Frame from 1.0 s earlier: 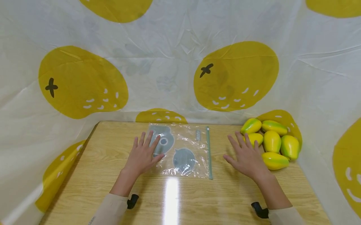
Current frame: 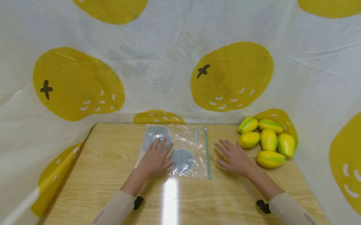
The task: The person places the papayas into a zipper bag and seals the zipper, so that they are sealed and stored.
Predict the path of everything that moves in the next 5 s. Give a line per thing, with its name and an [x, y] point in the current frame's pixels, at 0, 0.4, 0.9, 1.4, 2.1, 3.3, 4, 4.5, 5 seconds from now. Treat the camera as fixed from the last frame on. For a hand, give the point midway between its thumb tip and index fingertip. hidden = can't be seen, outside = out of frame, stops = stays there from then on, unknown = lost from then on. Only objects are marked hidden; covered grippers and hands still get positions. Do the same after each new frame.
left hand: [176, 153] [184, 156] [193, 159] [200, 162] [203, 166] [204, 164] [208, 159] stops
right hand: [220, 153] [218, 156] [215, 161] [214, 163] [212, 163] stops

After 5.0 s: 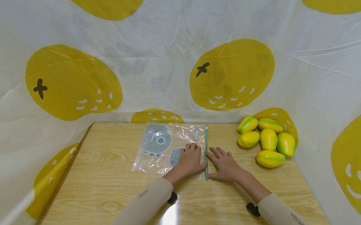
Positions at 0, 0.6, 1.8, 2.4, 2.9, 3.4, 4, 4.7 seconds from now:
right hand: [210, 165] [210, 164] [209, 164] [209, 164] [209, 164] [210, 157] [210, 153] [210, 151]

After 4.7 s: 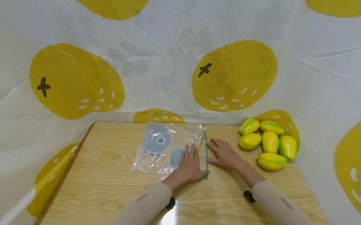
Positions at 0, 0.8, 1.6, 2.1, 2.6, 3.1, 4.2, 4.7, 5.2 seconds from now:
left hand: [207, 160] [207, 159] [203, 158] [202, 159] [201, 159] stops
right hand: [211, 153] [208, 153] [208, 154] [208, 154] [208, 154] [211, 154] [261, 153] [275, 162] [277, 165]

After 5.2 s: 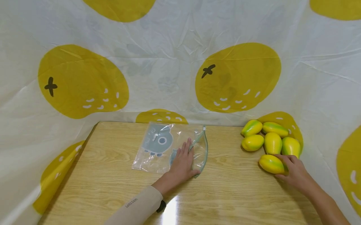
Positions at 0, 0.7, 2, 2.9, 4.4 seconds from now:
yellow-green papaya: [273, 165] [263, 159] [218, 145] [204, 144] [190, 137]
right hand: [280, 167] [269, 161] [223, 146] [208, 144] [204, 142]

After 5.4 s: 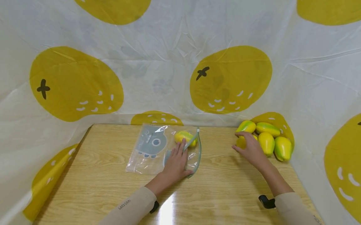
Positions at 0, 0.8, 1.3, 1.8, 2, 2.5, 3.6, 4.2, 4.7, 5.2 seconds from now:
yellow-green papaya: [245, 142] [246, 143] [243, 144] [241, 146] [240, 146] [239, 148] [222, 146] [209, 147] [206, 147] [201, 147]
right hand: [238, 141] [253, 141] [249, 143] [244, 145] [243, 146] [243, 148] [228, 146] [215, 147] [211, 148] [206, 147]

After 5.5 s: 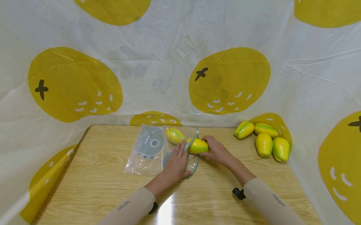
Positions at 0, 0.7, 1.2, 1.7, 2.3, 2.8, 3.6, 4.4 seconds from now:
yellow-green papaya: [198, 146] [193, 146] [187, 141] stops
yellow-green papaya: [264, 144] [264, 144] [264, 144] [264, 144] [264, 144] [264, 144] [261, 144] [256, 147]
right hand: [204, 147] [204, 147] [200, 145] [201, 143] [213, 144] [242, 140] [266, 138] [260, 145]

